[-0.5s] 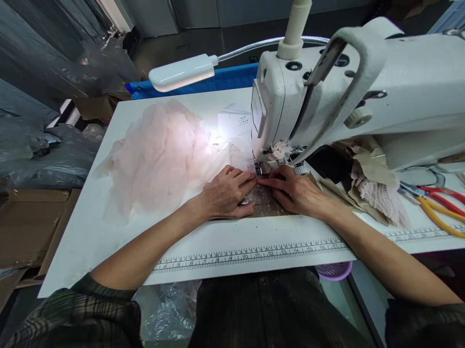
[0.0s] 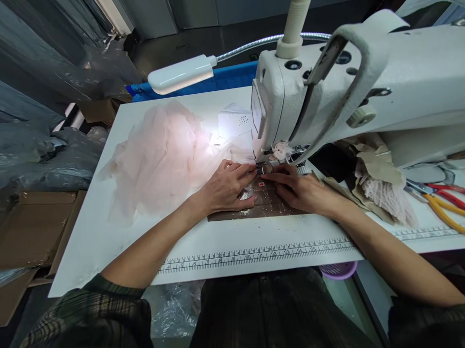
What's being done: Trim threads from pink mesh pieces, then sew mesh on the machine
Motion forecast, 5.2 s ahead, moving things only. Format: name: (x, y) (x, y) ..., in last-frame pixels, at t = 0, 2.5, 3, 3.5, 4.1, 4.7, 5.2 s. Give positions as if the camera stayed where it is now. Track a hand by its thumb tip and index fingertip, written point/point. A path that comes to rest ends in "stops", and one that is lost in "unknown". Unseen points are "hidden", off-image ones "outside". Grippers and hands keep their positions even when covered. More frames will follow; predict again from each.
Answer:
sheer pink mesh piece: hidden (143, 183) (196, 188) (242, 216) (232, 223) (264, 240) (266, 229)
left hand: (257, 199)/(259, 177) (125, 173)/(121, 169) (200, 198)/(207, 191) (239, 243)/(241, 227) (209, 240)/(222, 238) (265, 253)/(243, 189) (237, 213)/(236, 206)

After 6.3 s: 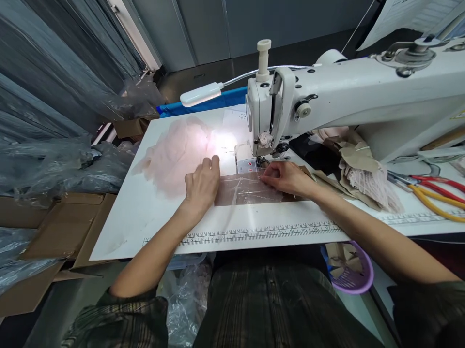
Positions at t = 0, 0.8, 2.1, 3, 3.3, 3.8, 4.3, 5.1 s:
sheer pink mesh piece: (243, 196) (257, 208) (247, 204) (246, 187) (241, 191) (247, 190) (251, 187) (252, 187)
left hand: (214, 169)/(217, 165) (255, 216)/(259, 189) (240, 179)/(233, 181) (246, 186)/(251, 165) (239, 180)/(246, 171) (247, 196)/(249, 196) (249, 188)/(256, 186) (249, 193)/(254, 194)
right hand: (261, 180)/(265, 182) (272, 176)/(276, 175) (265, 189)/(259, 188) (266, 180)/(266, 181) (260, 185)/(257, 184) (266, 178)/(258, 176) (264, 187)/(251, 180) (267, 185)/(252, 180)

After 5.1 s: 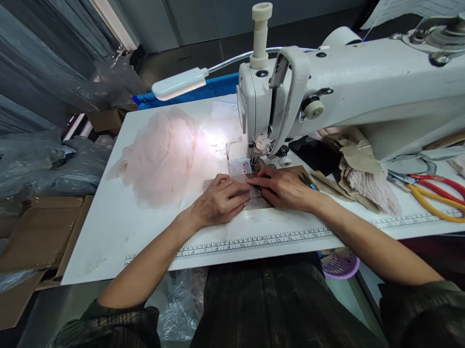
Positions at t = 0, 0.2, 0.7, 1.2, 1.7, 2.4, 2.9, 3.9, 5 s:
left hand: (244, 201)/(249, 201) (245, 200)/(247, 201) (245, 200)/(250, 199) (242, 200)/(243, 200) (244, 204)/(246, 205) (244, 202)/(248, 200) (244, 202)/(249, 201) (248, 204)/(249, 202) (244, 188)/(244, 183)
right hand: (262, 189)/(247, 183) (260, 191)/(245, 184) (264, 189)/(249, 183) (261, 190)/(246, 180) (262, 188)/(246, 181) (263, 190)/(247, 183) (269, 193)/(251, 190) (268, 186)/(250, 180) (267, 195)/(251, 195)

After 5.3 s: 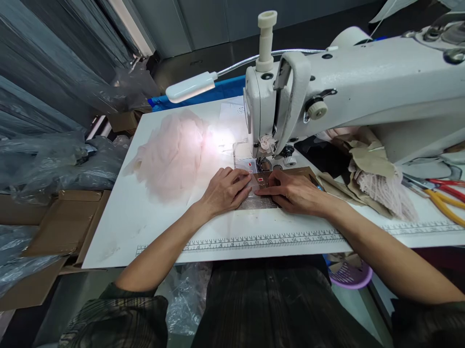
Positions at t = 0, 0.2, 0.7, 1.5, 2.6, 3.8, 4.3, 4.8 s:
sheer pink mesh piece: (248, 188) (249, 188) (248, 185) (249, 184) (252, 182) (247, 183) (248, 176) (249, 179)
left hand: (249, 190)/(252, 180) (250, 190)/(253, 180) (253, 182)/(254, 174) (253, 182)/(256, 170) (254, 186)/(257, 180) (249, 196)/(261, 188) (256, 187)/(258, 187) (256, 192)/(258, 192)
right hand: (271, 195)/(256, 193) (271, 195)/(257, 194) (271, 190)/(258, 186) stops

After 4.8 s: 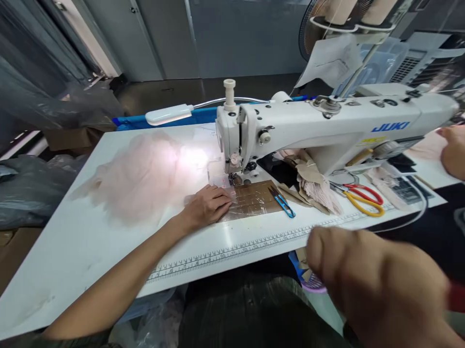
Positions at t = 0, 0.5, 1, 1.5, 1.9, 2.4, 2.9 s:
left hand: (230, 204)/(232, 204) (232, 205)/(231, 206) (233, 205)/(234, 205) (232, 211)/(234, 209) (230, 213)/(230, 209) (230, 207)/(231, 200) (229, 205)/(231, 193)
right hand: (299, 302)/(282, 294) (244, 188)/(234, 186) (245, 193)/(233, 188) (246, 199)/(232, 197) (245, 199)/(233, 195) (243, 197)/(233, 190) (243, 197)/(234, 190)

